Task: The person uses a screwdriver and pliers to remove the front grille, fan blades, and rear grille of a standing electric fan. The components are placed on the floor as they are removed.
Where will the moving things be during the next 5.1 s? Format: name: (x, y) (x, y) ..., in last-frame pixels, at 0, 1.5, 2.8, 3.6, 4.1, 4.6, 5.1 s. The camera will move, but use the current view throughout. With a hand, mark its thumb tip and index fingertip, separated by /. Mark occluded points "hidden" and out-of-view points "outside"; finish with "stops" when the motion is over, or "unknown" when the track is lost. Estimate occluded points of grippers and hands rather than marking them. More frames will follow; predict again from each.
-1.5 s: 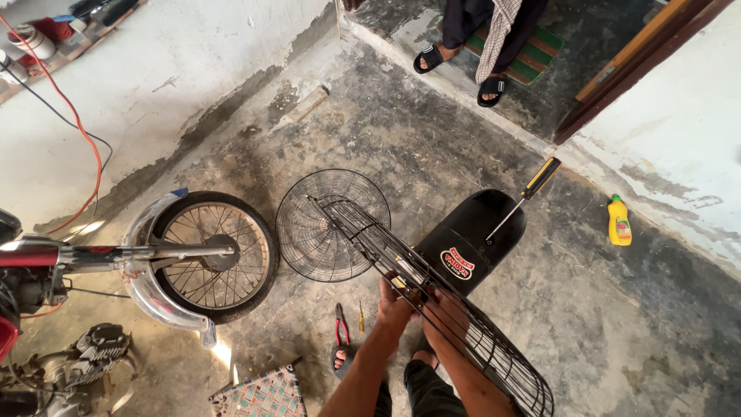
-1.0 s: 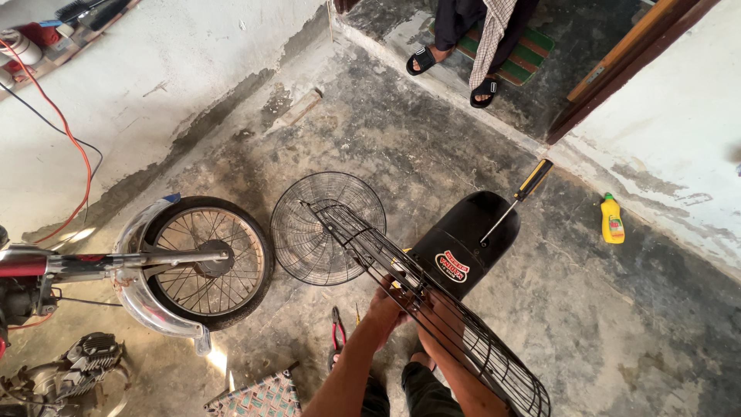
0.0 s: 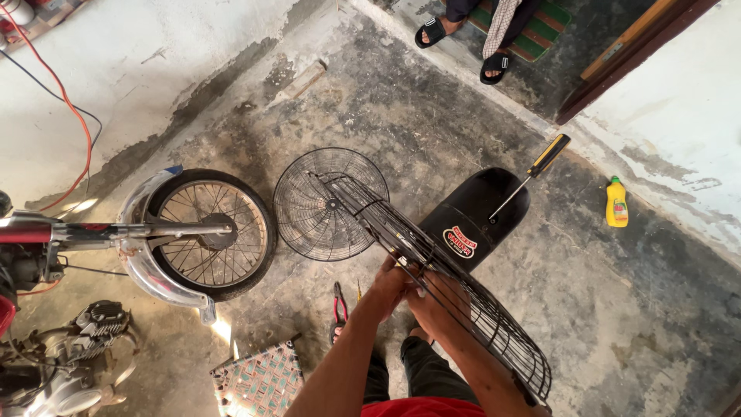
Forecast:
right hand: (410, 288)/(422, 276) (413, 282)/(416, 285) (415, 282)/(421, 281) (419, 285)/(422, 280) (414, 281)/(421, 280) (412, 285)/(415, 282) (415, 282)/(410, 290)

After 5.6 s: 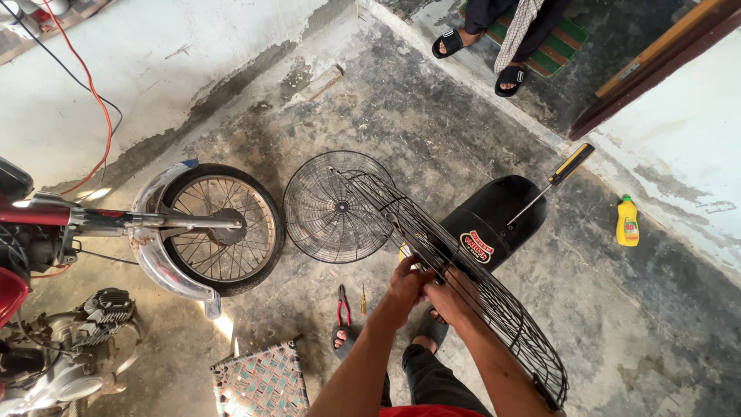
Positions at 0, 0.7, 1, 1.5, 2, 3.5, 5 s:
right hand: (424, 289)/(427, 293) (430, 297)/(430, 291) (423, 288)/(431, 284) (428, 290)/(428, 288) (430, 291)/(431, 288) (426, 285)/(430, 284) (421, 301)/(449, 274)

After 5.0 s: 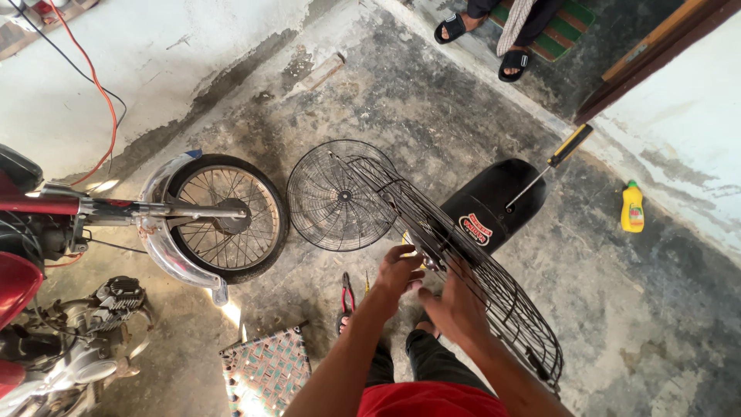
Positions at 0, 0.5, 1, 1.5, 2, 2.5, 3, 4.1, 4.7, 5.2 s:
large screwdriver with black and yellow handle: (551, 163) (551, 163) (551, 163) (551, 163) (551, 163) (543, 158) (572, 130) (514, 337) (493, 331) (476, 314)
left hand: (419, 257)/(415, 246) (362, 215)/(363, 200) (589, 135)/(583, 108) (588, 156)/(574, 133) (583, 172)/(559, 143) (580, 189)/(558, 165) (575, 197)/(558, 168) (439, 283)/(450, 275) (437, 267)/(444, 259) (436, 268)/(421, 249)
right hand: (422, 285)/(450, 258) (474, 321)/(441, 280) (584, 162)/(603, 123) (534, 209)/(541, 172) (576, 166)/(600, 128) (574, 145)/(576, 130) (592, 104)/(614, 81) (546, 405)/(559, 366) (499, 367)/(515, 344) (491, 352)/(500, 323)

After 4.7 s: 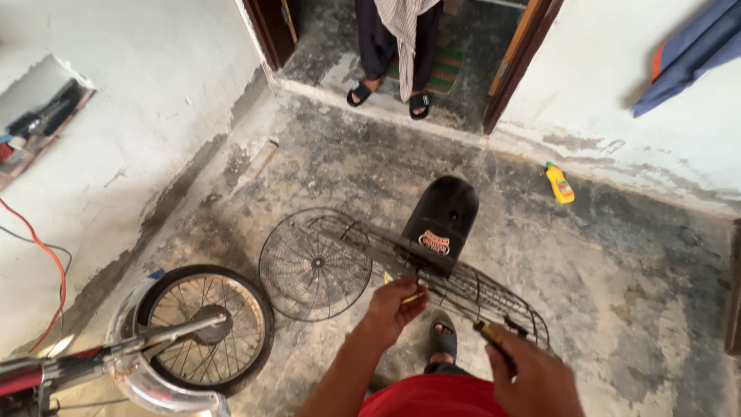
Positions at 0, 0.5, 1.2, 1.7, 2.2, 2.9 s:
large screwdriver with black and yellow handle: (478, 324) (464, 316) (462, 311) (460, 308) (452, 300) (441, 286)
left hand: (410, 286)/(414, 278) (412, 289)/(395, 279) (402, 288)/(398, 280) (403, 287)/(398, 278) (409, 283)/(400, 278) (426, 283)/(432, 282)
right hand: (486, 349)/(492, 323) (480, 342)/(477, 313) (479, 338)/(469, 308) (467, 323)/(467, 302) (451, 304)/(459, 286) (436, 301)/(438, 279)

